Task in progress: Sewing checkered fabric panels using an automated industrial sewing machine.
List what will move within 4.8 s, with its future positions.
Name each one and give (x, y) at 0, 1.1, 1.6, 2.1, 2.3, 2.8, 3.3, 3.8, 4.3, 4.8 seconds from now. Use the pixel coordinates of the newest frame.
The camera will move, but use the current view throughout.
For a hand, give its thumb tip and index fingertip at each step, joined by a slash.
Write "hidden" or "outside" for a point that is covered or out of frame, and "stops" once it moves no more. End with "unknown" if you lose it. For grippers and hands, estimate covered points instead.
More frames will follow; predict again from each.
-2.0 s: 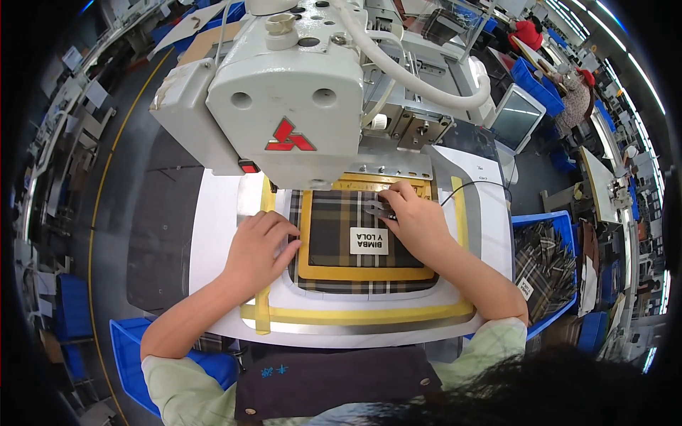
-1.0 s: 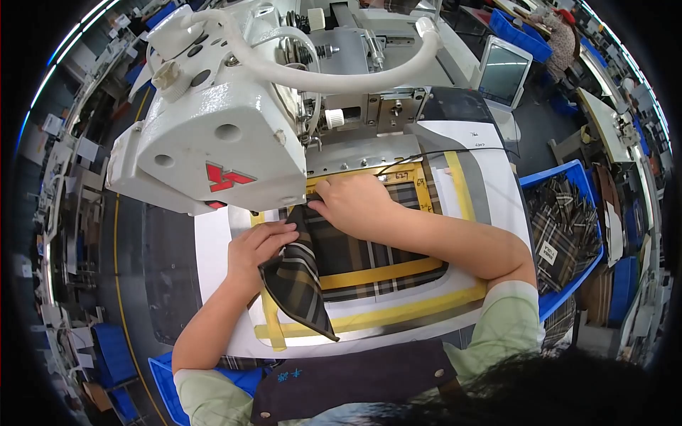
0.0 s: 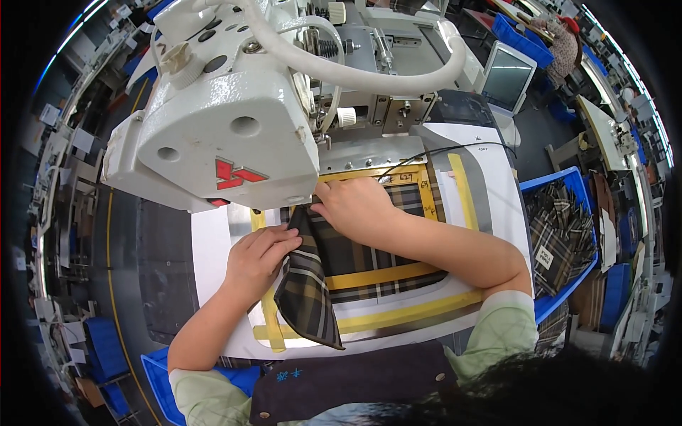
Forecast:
plaid fabric panel with BIMBA Y LOLA label: (307, 279) (310, 280) (313, 280) (317, 276) (332, 270) (361, 242) (363, 233) stops
red and black thread snips with cord: (332, 197) (331, 199) (329, 202) (330, 198) (352, 195) (458, 196) stops
left hand: (285, 249)/(297, 239) (281, 254)/(299, 243) (286, 256)/(297, 244) (285, 256)/(298, 243) (302, 260)/(302, 239) (340, 288)/(348, 260) (354, 325)/(371, 290) (324, 258)/(316, 222) (322, 250)/(310, 211) (302, 245)/(299, 219)
right hand: (313, 208)/(328, 197) (310, 212)/(327, 201) (314, 216)/(328, 203) (312, 211)/(328, 202) (344, 202)/(357, 191) (369, 209)/(374, 193) (324, 198)/(332, 193) (324, 196)/(330, 193) (317, 192)/(328, 184) (501, 113)/(503, 113)

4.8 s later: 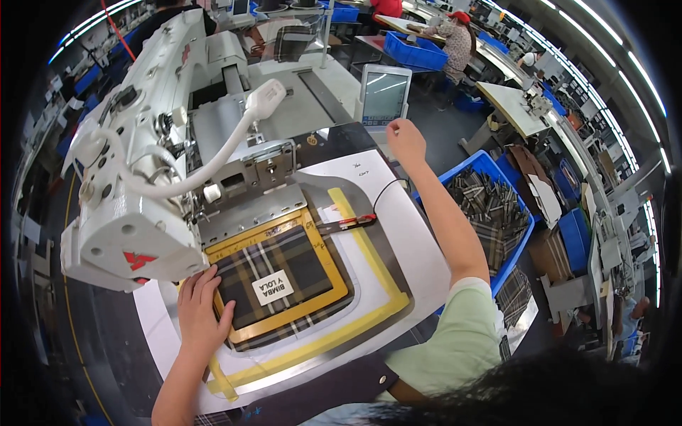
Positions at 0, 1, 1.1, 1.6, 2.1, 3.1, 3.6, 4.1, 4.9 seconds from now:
red and black thread snips with cord: (346, 224) (346, 224) (346, 224) (346, 224) (346, 224) (272, 259) (233, 263) (232, 261) (377, 202)
left hand: (227, 305)/(217, 282) (198, 296)/(194, 289) (198, 296)/(194, 288) (202, 303)/(196, 290) (192, 310)/(184, 299) (252, 335)/(244, 308) (258, 346)/(250, 314) (260, 340)/(246, 306) (259, 326)/(244, 296)
right hand: (382, 131)/(385, 130) (400, 115)/(399, 112) (401, 116)/(399, 113) (410, 131)/(406, 127) (395, 150)/(390, 147) (273, 268)/(279, 251) (228, 275)/(242, 261) (228, 272)/(241, 260) (320, 235)/(309, 220)

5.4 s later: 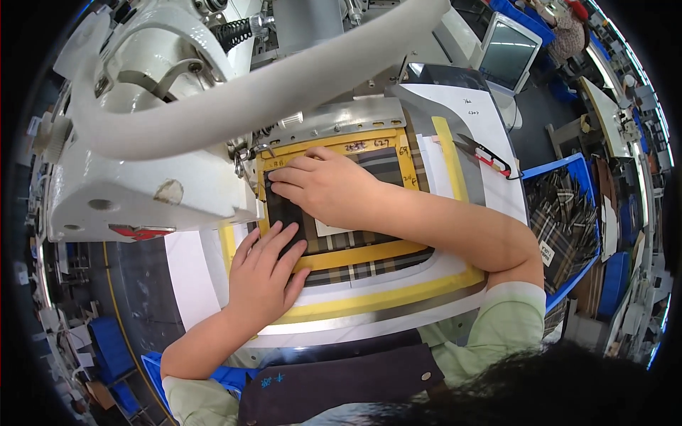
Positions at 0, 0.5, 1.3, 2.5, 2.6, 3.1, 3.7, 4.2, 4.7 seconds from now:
left hand: (302, 270)/(299, 241) (304, 267)/(297, 244) (307, 268)/(301, 242) (305, 269)/(299, 230) (313, 251)/(308, 207) (336, 245)/(335, 195) (340, 247)/(343, 203) (316, 253)/(309, 210) (314, 252)/(309, 212)
right hand: (301, 199)/(279, 185) (302, 195)/(280, 180) (304, 194)/(291, 184) (361, 219)/(347, 183) (379, 225)/(371, 183) (384, 223)/(391, 181) (392, 215)/(395, 176) (397, 213)/(398, 177) (399, 214)/(398, 179)

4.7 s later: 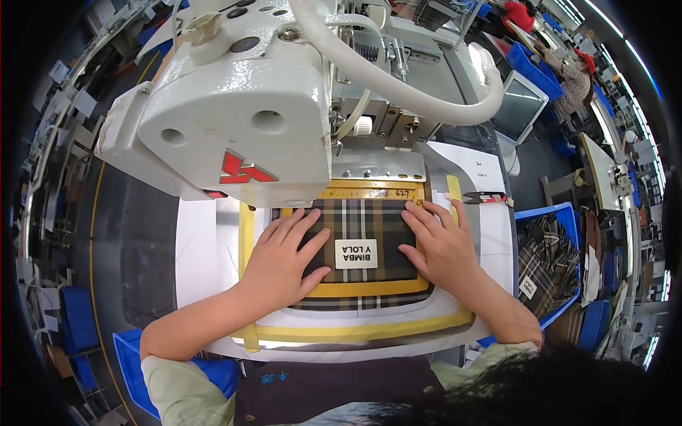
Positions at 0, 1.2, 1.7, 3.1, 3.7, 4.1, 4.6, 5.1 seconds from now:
left hand: (324, 270)/(326, 232) (348, 267)/(343, 232) (355, 264)/(352, 232) (345, 277)/(362, 271) (350, 269)/(353, 258) (358, 277)/(352, 265) (355, 282)/(362, 277) (345, 280)/(356, 277)
right hand: (406, 246)/(409, 214) (389, 250)/(392, 221) (379, 255)/(379, 226) (389, 282)/(376, 275) (383, 276)/(374, 270) (368, 271)/(367, 267) (384, 268)/(381, 263) (377, 286)/(371, 279)

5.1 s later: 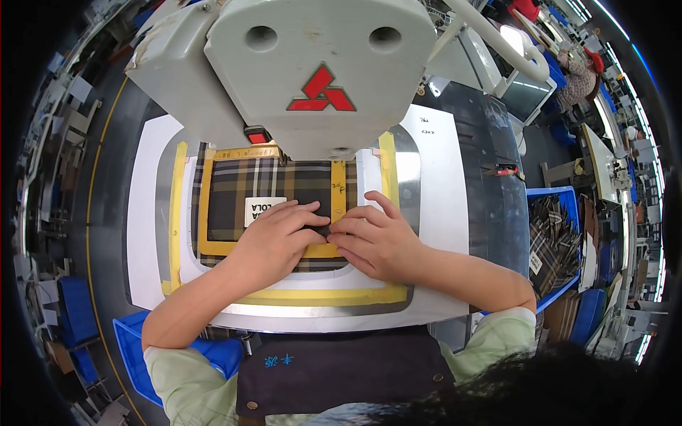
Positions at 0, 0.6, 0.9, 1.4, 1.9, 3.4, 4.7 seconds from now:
white backing strip: hidden hidden hidden hidden hidden (333, 285) (377, 267)
left hand: (304, 242)/(317, 238) (315, 226)/(320, 205) (305, 250)/(315, 230) (299, 251)/(312, 226) (307, 225)/(313, 193) (322, 308)/(338, 295) (294, 277)/(296, 271)
right hand: (344, 251)/(336, 241) (343, 261)/(327, 246) (345, 262)/(328, 243) (345, 249)/(327, 230) (345, 208)/(339, 197) (341, 188)/(347, 152) (423, 170)/(425, 156)

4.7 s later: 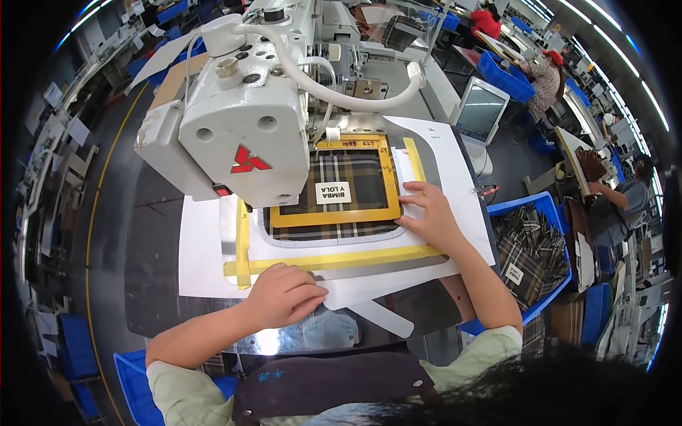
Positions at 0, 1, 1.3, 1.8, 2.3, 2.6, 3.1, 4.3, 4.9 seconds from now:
plaid fabric panel with BIMBA Y LOLA label: (332, 183) (148, 234) (104, 368) (189, 405) hidden hidden hidden hidden hidden
white backing strip: (378, 283) (360, 292) (361, 290) (347, 290) (340, 272) (316, 243) (313, 213) (335, 211) (329, 207)
left hand: (319, 297)/(321, 291) (125, 274)/(119, 262) (121, 393)/(107, 380) (136, 348)/(128, 340) (325, 281)/(324, 271) (280, 244)/(288, 233) (309, 262)/(307, 228) (309, 260)/(309, 224) (319, 274)/(320, 262)
right hand: (407, 212)/(407, 201) (373, 293)/(367, 282) (381, 288)/(373, 283) (364, 267)/(360, 260) (353, 281)/(343, 259) (322, 240)/(325, 235) (322, 217)/(340, 212) (374, 208)/(395, 194) (370, 208)/(376, 203)

